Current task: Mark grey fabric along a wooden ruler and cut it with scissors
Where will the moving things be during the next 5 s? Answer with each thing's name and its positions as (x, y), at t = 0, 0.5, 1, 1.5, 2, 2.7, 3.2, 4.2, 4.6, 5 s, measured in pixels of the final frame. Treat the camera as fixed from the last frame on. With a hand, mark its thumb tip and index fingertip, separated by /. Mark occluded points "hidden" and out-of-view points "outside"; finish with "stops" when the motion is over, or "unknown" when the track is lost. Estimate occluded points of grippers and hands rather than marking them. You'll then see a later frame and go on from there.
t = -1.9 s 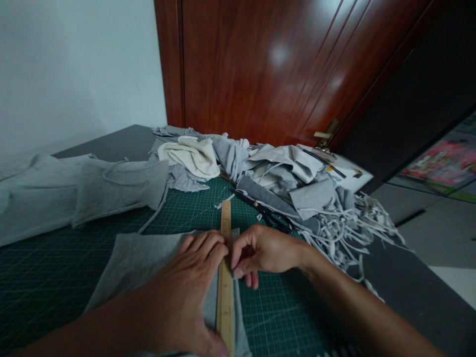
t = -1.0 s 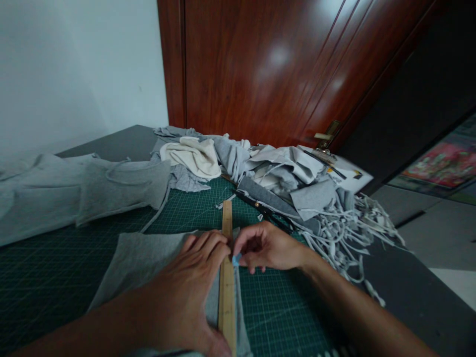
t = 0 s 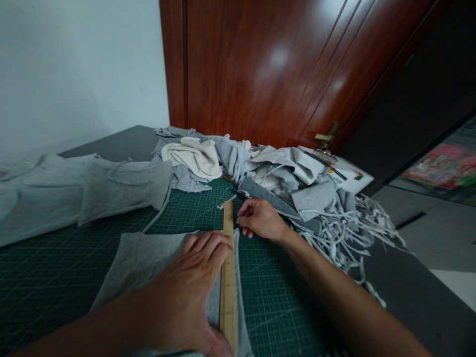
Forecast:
wooden ruler: (228, 283) (228, 283) (229, 283) (229, 284) (229, 285) (229, 287) (229, 290) (228, 296) (226, 306) (226, 306)
rectangular grey fabric piece: (152, 268) (152, 268) (152, 268) (152, 268) (152, 268) (152, 268) (152, 268) (158, 261) (175, 338) (198, 289)
small blue tailor's chalk: (237, 223) (235, 232) (236, 231) (235, 236) hidden hidden (261, 241) hidden hidden hidden
left hand: outside/(238, 259) outside/(240, 260) outside/(241, 260) outside/(240, 261) outside/(236, 263) (233, 353)/(239, 259) outside/(241, 261) (215, 324)/(238, 291) (213, 285)/(225, 280) (200, 297)/(209, 258)
right hand: (237, 225)/(238, 219) (235, 237)/(235, 232) (238, 235)/(236, 230) (238, 242)/(236, 239) (244, 286)/(239, 288) outside (254, 251)/(259, 243) (253, 246)/(250, 251) (267, 297)/(262, 303) (256, 252)/(254, 256)

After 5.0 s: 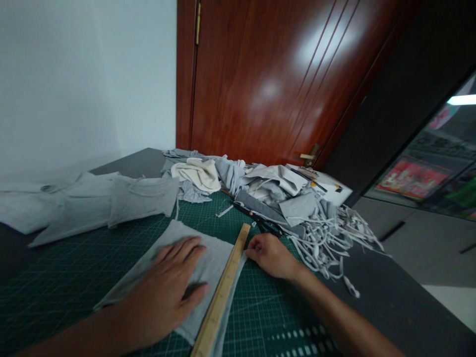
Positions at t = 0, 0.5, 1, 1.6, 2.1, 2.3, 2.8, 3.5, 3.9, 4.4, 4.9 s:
wooden ruler: (223, 290) (223, 290) (195, 309) (192, 317) (246, 252) (227, 256) (219, 274) (212, 272) (213, 270) (220, 270) (221, 263)
rectangular grey fabric piece: (202, 273) (189, 281) (204, 294) (196, 281) stops
left hand: (203, 283)/(211, 254) (181, 261)/(219, 253) (222, 266)/(239, 253) (226, 270)/(237, 251) (210, 204)/(195, 186) (232, 229)/(224, 210) (230, 253)/(228, 220) (224, 255)/(222, 226) (223, 260)/(227, 226) (226, 261)/(233, 233) (223, 265)/(232, 241)
right hand: (249, 251)/(248, 254) (249, 308)/(242, 311) (258, 322)/(251, 309) (270, 338)/(280, 329) (253, 275)/(273, 286) (226, 266)/(244, 283) (231, 312)/(230, 262) (234, 336)/(231, 252) (237, 338)/(232, 256) (236, 315)/(231, 263) (239, 227)/(238, 228)

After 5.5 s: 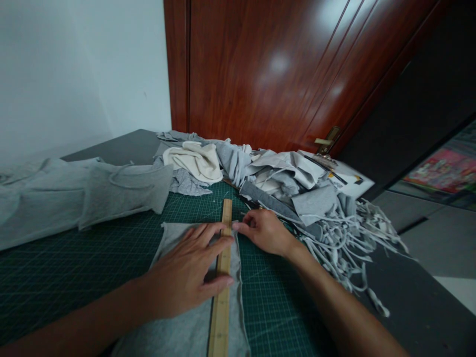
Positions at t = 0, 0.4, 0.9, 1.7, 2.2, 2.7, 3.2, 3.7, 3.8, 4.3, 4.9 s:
wooden ruler: (222, 276) (223, 280) (224, 280) (224, 285) (223, 284) (223, 285) (224, 285) (227, 286) stops
left hand: (227, 277)/(237, 245) (232, 315)/(236, 238) (231, 320)/(235, 238) (232, 320)/(237, 234) (228, 329)/(238, 233) (231, 353)/(242, 233) (222, 348)/(237, 229) (229, 353)/(235, 238) (230, 353)/(236, 239) (232, 349)/(238, 240) (234, 334)/(237, 239)
right hand: (238, 224)/(244, 228) (237, 234)/(236, 222) (231, 260)/(228, 232) (230, 321)/(232, 230) (242, 337)/(230, 236) (240, 337)/(230, 241) (239, 338)/(232, 237) (238, 346)/(235, 236) (237, 345)/(235, 236) (237, 345)/(234, 235) (243, 343)/(234, 235)

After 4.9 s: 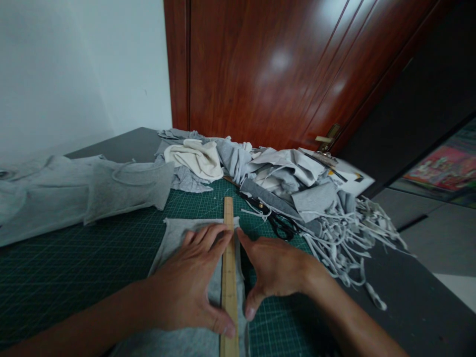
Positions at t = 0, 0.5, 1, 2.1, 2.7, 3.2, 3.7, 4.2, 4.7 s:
left hand: (234, 324)/(237, 235) (231, 328)/(237, 235) (236, 336)/(239, 234) (235, 332)/(236, 233) (232, 339)/(241, 246) (228, 343)/(239, 256) (229, 343)/(238, 255) (233, 330)/(241, 244) (232, 336)/(240, 253)
right hand: (243, 333)/(234, 231) (242, 333)/(233, 230) (242, 331)/(234, 231) (243, 331)/(234, 229) (242, 330)/(234, 233) (241, 327)/(235, 233) (244, 329)/(235, 232) (245, 312)/(235, 244) (243, 315)/(219, 292)

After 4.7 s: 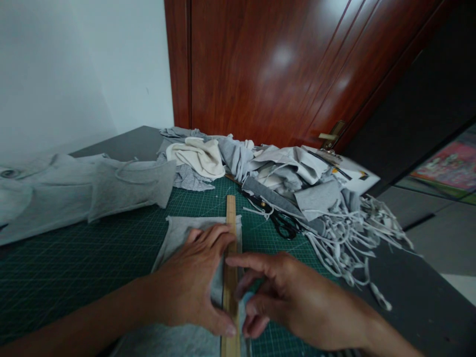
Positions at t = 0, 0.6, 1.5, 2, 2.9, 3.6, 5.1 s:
small blue tailor's chalk: (248, 298) (248, 346) (243, 353) (240, 322) (240, 298) (249, 274) (240, 288)
right hand: (245, 313)/(221, 290) outside/(237, 354) outside (238, 351)/(243, 329) (246, 316)/(246, 320) (244, 294)/(248, 280) (238, 309)/(240, 293)

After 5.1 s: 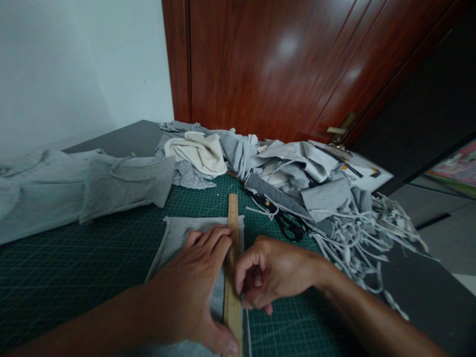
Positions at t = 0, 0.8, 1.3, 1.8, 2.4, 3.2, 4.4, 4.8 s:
small blue tailor's chalk: (243, 298) (241, 245) (240, 223) (241, 213) (241, 207) (242, 254) (243, 252) (242, 260)
left hand: (239, 351)/(241, 251) outside/(241, 253) outside/(238, 249) outside/(238, 249) (235, 356)/(237, 251) outside/(235, 249) outside/(240, 249) outside/(242, 249)
right hand: (241, 323)/(243, 303) (240, 249)/(241, 242) (239, 226)/(241, 221) (240, 218)/(244, 212) (238, 210)/(244, 205) (241, 270)/(245, 256) (241, 260)/(245, 254) (245, 268)/(245, 265)

